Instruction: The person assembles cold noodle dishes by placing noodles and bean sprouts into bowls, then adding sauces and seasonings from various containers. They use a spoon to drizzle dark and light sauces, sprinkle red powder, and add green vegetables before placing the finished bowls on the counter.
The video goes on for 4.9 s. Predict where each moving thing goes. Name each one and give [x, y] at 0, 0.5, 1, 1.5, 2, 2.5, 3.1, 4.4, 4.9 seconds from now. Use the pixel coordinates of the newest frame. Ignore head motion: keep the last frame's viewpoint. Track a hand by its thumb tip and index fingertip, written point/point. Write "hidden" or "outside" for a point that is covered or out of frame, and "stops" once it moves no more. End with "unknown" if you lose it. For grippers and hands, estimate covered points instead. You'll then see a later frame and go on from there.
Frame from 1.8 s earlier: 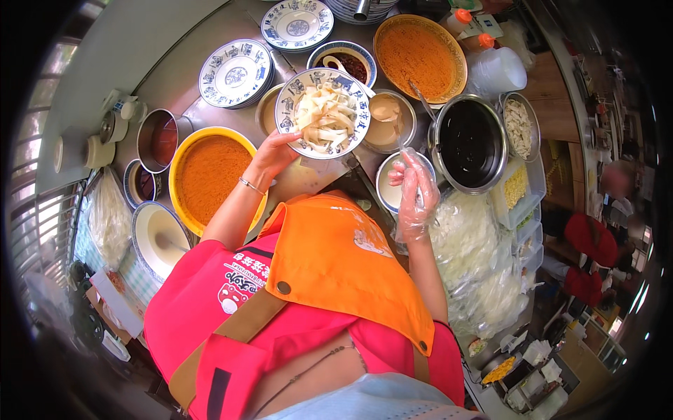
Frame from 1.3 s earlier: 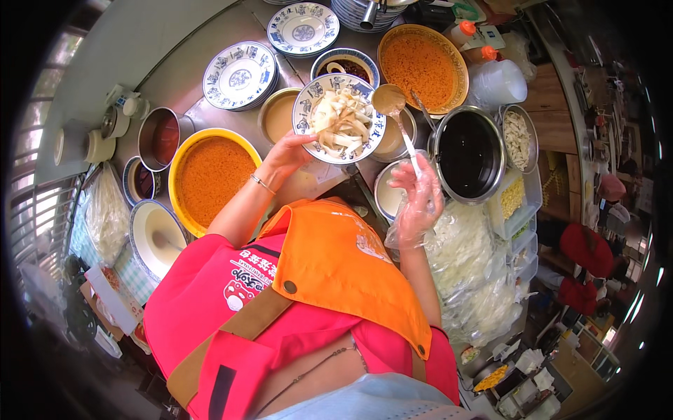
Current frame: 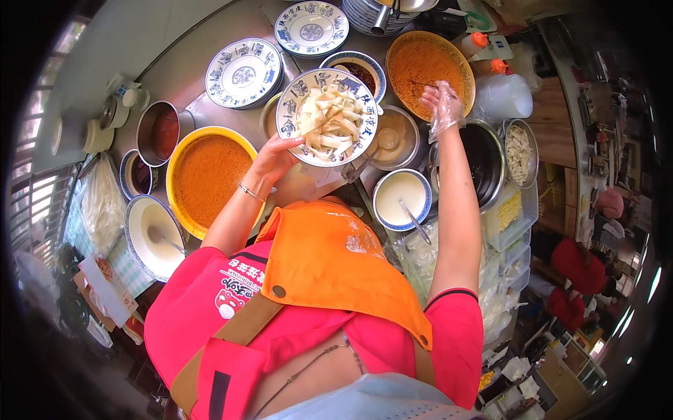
blue-patterned bowl of noodles: [327, 118] [344, 120] [358, 113] [371, 100] [369, 97] [284, 104] [277, 112] [293, 107] [310, 101]
metal chili oil ladle: [429, 88] [434, 86] [435, 98] [428, 103] [438, 95] [424, 101] [425, 114] stops
white soup spoon: [343, 69] [343, 69] [343, 69] [343, 69] [343, 69] [343, 69] [330, 78] [335, 68] [371, 80]
left hand: [299, 139]/[308, 120] [315, 138]/[325, 122] [333, 127]/[342, 113] [350, 111]/[359, 100] [345, 111]/[355, 97] [265, 132]/[270, 112] [258, 141]/[260, 120] [276, 130]/[280, 113] [284, 125]/[291, 107]
right hand: [441, 83]/[436, 83] [439, 100]/[436, 91] [464, 110]/[455, 101] [464, 137]/[454, 121] [476, 140]/[467, 124] [425, 119]/[417, 115] [361, 91]/[361, 84] [371, 102]/[368, 89] [376, 106]/[377, 94]

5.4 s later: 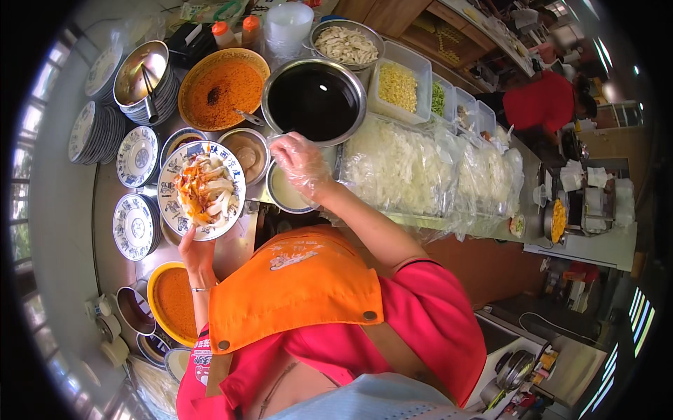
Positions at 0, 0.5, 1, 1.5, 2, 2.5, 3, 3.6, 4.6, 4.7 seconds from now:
blue-patterned bowl of noodles: [202, 190] [315, 175] [379, 179] [384, 181] [411, 160] [430, 177] [431, 190] [430, 197] [449, 206] [453, 207]
handful of shredded cucumber: hidden hidden [420, 95] [437, 96] [440, 138] [448, 181] [438, 186] [434, 193] [454, 206] [458, 206]
left hand: [192, 227]/[191, 205] [292, 213]/[288, 190] [362, 212]/[347, 191] [368, 211]/[355, 192] [397, 179]/[390, 166] [416, 192]/[412, 176] [412, 205]/[408, 191] [418, 228]/[403, 206] [437, 220]/[432, 201] [443, 221]/[437, 203]
right hand: [278, 151]/[279, 145] [434, 107]/[440, 97] [417, 102]/[416, 94] [433, 89]/[434, 86] [438, 142]/[433, 131] [461, 175]/[455, 168] [470, 144]/[466, 143] [409, 109]/[406, 107] [480, 210]/[479, 203] [486, 217]/[487, 210]

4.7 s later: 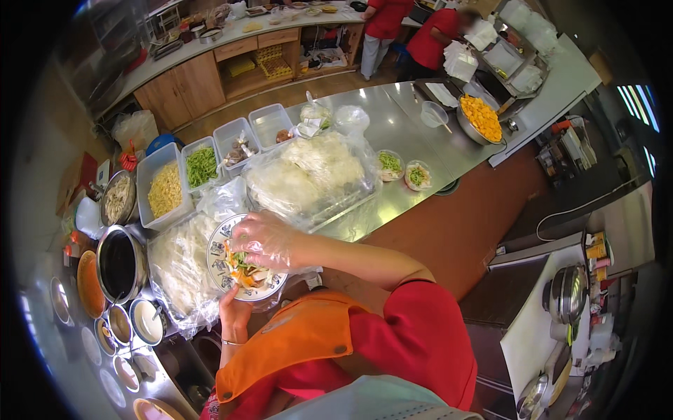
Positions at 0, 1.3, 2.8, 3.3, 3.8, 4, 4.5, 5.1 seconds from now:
blue-patterned bowl of noodles: [247, 260] [411, 129] stops
handful of shredded cucumber: [242, 258] [413, 124] stops
left hand: [236, 286]/[237, 266] [367, 197]/[369, 198] [353, 203]/[347, 192] [338, 219]/[334, 218] [322, 220]/[320, 223] [299, 212]/[298, 216] [251, 191]/[253, 199] [328, 220]/[322, 199]
right hand: [247, 256]/[242, 248] [426, 130]/[411, 131] [370, 178]/[363, 185] [338, 203]/[332, 211] [336, 205]/[326, 214] [337, 197]/[319, 208] [373, 177]/[367, 182] [349, 218]/[338, 187]

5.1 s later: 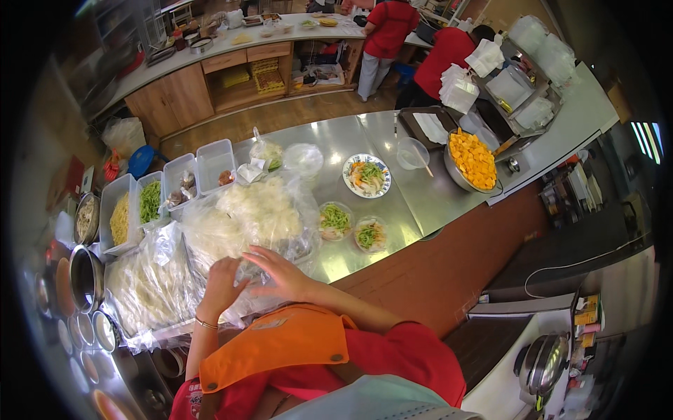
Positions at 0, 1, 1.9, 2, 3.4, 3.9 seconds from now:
left hand: [246, 282]/[241, 259] [270, 286]/[265, 264] [301, 304]/[302, 272] [302, 303]/[303, 272] [278, 297]/[278, 279] [279, 299]/[278, 285]
right hand: [256, 290]/[247, 256] [220, 313]/[213, 296] [242, 259]/[239, 246] [241, 260]/[239, 248] [259, 268]/[258, 261] [257, 274]/[256, 267]

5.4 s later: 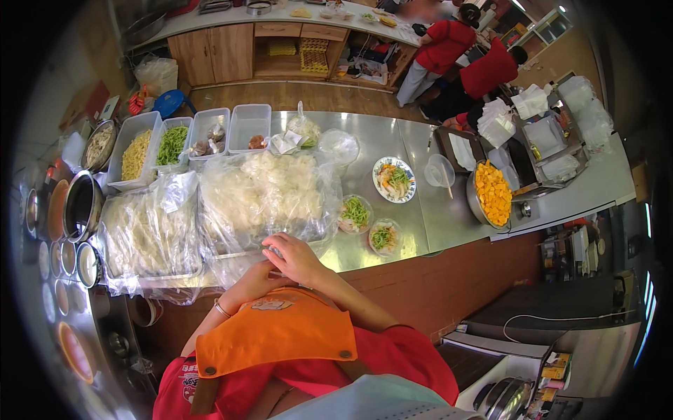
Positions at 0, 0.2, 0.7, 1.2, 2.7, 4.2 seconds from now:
left hand: [291, 282]/[291, 269] [292, 283]/[293, 271] [291, 284]/[292, 272] [290, 283]/[292, 272] [291, 281]/[295, 277] [278, 271]/[284, 263]
right hand: [268, 252]/[268, 245] [267, 253]/[267, 245] [265, 254]/[265, 246] [265, 255]/[265, 248] [263, 255]/[264, 252] [286, 233]/[288, 220]

